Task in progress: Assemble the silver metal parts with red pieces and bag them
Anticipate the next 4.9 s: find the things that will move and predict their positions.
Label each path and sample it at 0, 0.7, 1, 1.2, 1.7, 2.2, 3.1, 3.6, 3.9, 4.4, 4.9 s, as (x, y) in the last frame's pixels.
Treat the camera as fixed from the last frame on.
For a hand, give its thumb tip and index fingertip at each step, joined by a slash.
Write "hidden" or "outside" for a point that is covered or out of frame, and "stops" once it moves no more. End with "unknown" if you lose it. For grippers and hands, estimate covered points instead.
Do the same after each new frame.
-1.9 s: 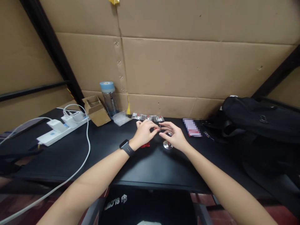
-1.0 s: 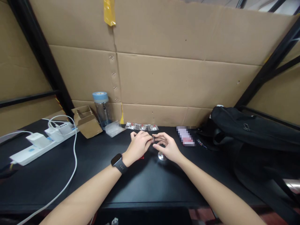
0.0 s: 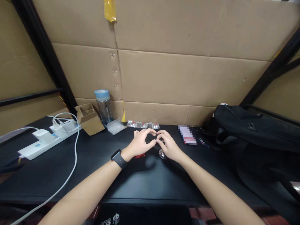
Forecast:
silver metal disc: (156, 137) (153, 147) (153, 147) (153, 147) (153, 147) (155, 148) (155, 135) (156, 136) (154, 138) (155, 137) (168, 129)
silver metal disc with red loop: (163, 154) (163, 154) (163, 154) (163, 154) (163, 154) (163, 153) (160, 134) (158, 136) (156, 138) (157, 137) (170, 129)
small clear plastic bag: hidden hidden hidden (120, 126) (146, 134) (154, 138) stops
left hand: (156, 141)/(156, 135) (148, 144)/(151, 139) (125, 130)/(128, 125) (117, 127)/(120, 125) (140, 137)/(142, 139) (156, 148)/(156, 150) (153, 135)/(152, 136) (155, 136)/(155, 138) (155, 137)/(155, 138) (152, 140)/(154, 136) (150, 143)/(153, 139)
right hand: (158, 140)/(157, 142) (158, 142)/(157, 142) (164, 139)/(162, 138) (165, 139)/(163, 137) (164, 144)/(163, 142) (165, 152)/(163, 153) (164, 135)/(164, 137) (161, 136)/(160, 138) (158, 138)/(159, 136) (155, 144)/(156, 133) (167, 133)/(169, 125)

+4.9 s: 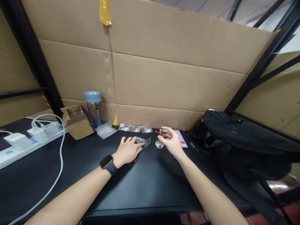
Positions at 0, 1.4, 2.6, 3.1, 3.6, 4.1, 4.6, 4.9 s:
silver metal disc: (161, 133) (157, 153) (152, 157) (152, 158) (153, 157) (152, 154) (151, 151) (150, 147)
silver metal disc with red loop: (162, 133) (157, 153) (152, 157) (152, 158) (153, 157) (152, 154) (151, 151) (150, 147)
small clear plastic bag: (143, 142) (145, 146) stops
left hand: (142, 147)/(145, 143) (146, 159)/(151, 157) (142, 164)/(151, 164) (140, 161)/(149, 163) (140, 161)/(150, 165) (140, 162)/(150, 163) stops
right hand: (159, 137)/(161, 129) (156, 159)/(157, 154) (157, 162)/(154, 156) (157, 164)/(153, 158) (156, 161)/(154, 157) (159, 157)/(157, 158) (156, 155)/(155, 153) (152, 151)/(153, 146)

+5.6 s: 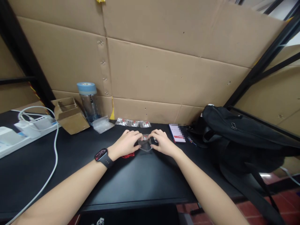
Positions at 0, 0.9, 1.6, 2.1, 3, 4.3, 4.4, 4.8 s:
silver metal disc: (145, 138) (144, 140) (145, 134) (156, 124) stops
silver metal disc with red loop: (145, 138) (144, 140) (145, 134) (156, 124) stops
small clear plastic bag: (145, 142) (144, 140) (145, 134) (156, 124) stops
silver metal disc: hidden hidden hidden (159, 139) (158, 137) (143, 134) stops
red string loop: hidden hidden hidden hidden (140, 141) (142, 135) stops
left hand: (139, 145)/(142, 142) (138, 141)/(141, 140) (142, 135)/(141, 136) (131, 141)/(130, 143) (141, 141)/(139, 141) (141, 135)/(142, 135) stops
right hand: (153, 144)/(149, 140) (151, 143)/(145, 139) (147, 139)/(146, 134) (160, 125)/(159, 125) (159, 141)/(156, 137) (143, 142)/(146, 131) (143, 141)/(145, 132) (144, 138)/(146, 135)

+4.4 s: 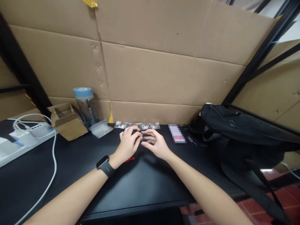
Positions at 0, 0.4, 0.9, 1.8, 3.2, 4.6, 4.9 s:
silver metal disc: (142, 136) (142, 137) (143, 141) (151, 147) (151, 152) stops
silver metal disc: hidden hidden hidden (158, 141) (157, 139) (143, 136) (143, 137)
small clear plastic bag: hidden hidden hidden (107, 127) (135, 135) stops
red string loop: (142, 137) (143, 137) (143, 140) (153, 146) (152, 151) stops
left hand: (140, 137)/(141, 137) (140, 136)/(141, 136) (140, 138)/(140, 139) (104, 121)/(107, 120) (133, 151)/(131, 153) (141, 138)/(142, 140) (141, 138)/(141, 140)
right hand: (143, 144)/(144, 134) (144, 141)/(145, 137) (147, 141)/(147, 143) (155, 144)/(155, 146) (159, 143)/(155, 139) (142, 145)/(142, 133) (145, 139)/(145, 135)

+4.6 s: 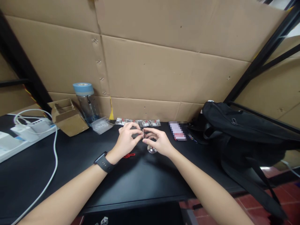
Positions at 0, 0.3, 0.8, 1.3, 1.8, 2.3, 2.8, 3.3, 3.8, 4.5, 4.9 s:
silver metal disc: (152, 149) (152, 149) (152, 149) (152, 149) (152, 149) (152, 149) (152, 149) (152, 149) (152, 149) (160, 146) (161, 149)
silver metal disc: (144, 133) (144, 134) (142, 146) (144, 146) (147, 138) (146, 138) (146, 136) (145, 135) (146, 136) (153, 151) (146, 149)
red string loop: (153, 148) (153, 148) (153, 148) (153, 148) (153, 148) (153, 148) (153, 148) (153, 148) (153, 148) (161, 143) (161, 146)
red string loop: (142, 133) (142, 134) (141, 136) (135, 134) (142, 135) (144, 137) (144, 136) (147, 136) (146, 137) (147, 144) (147, 148)
left hand: (142, 135)/(143, 137) (142, 135)/(142, 137) (143, 136)/(142, 137) (136, 133)/(135, 134) (142, 135)/(142, 136) (144, 138)/(144, 140) (144, 136)/(145, 137) (144, 135)/(145, 137) (144, 137)/(144, 137) (151, 153)/(158, 152) (147, 146)/(149, 149)
right hand: (143, 142)/(143, 130) (146, 136)/(146, 132) (148, 138)/(145, 137) (143, 148)/(143, 147) (150, 136)/(149, 137) (150, 137)/(149, 135) (149, 136)/(148, 137) (148, 136)/(146, 136) (147, 138)/(147, 139) (165, 145)/(165, 145) (163, 150)/(161, 149)

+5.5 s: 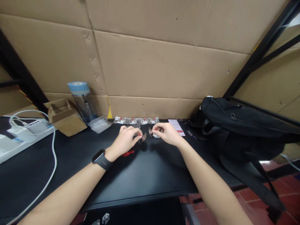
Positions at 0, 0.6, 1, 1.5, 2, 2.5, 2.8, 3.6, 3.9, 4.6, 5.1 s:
silver metal disc: (150, 132) (145, 130) (143, 133) (144, 135) (156, 126) (155, 140) (151, 140) (146, 141) (145, 139) (145, 135) (144, 135)
silver metal disc: (143, 137) (143, 130) (142, 133) (144, 135) (156, 126) (156, 141) (151, 140) (146, 141) (145, 139) (145, 135) (144, 135)
small clear plastic bag: hidden hidden hidden (137, 129) (140, 132) (142, 137) (142, 139) (142, 138) (142, 138) (145, 141) (144, 133)
red string loop: (152, 132) (147, 130) (145, 133) (143, 137) (156, 124) (154, 140) (151, 139) (147, 141) hidden hidden hidden
red string loop: (141, 137) (141, 131) (142, 133) (140, 135) hidden hidden hidden hidden hidden hidden hidden
left hand: (142, 137)/(142, 137) (141, 131)/(139, 132) (142, 133)/(141, 135) (140, 131)/(140, 137) (140, 140)/(144, 133) (142, 148)/(149, 146) (137, 150)/(147, 148) (140, 157)/(148, 150) (140, 158)/(148, 151) (140, 143)/(140, 141) (138, 136)/(137, 135)
right hand: (154, 133)/(153, 135) (147, 131)/(148, 132) (145, 132)/(145, 129) (146, 133)/(144, 130) (152, 129)/(154, 125) (153, 148)/(152, 141) (148, 151)/(150, 141) (151, 145)/(153, 140) (147, 141)/(149, 138) (153, 141)/(149, 138) (151, 135)/(150, 134)

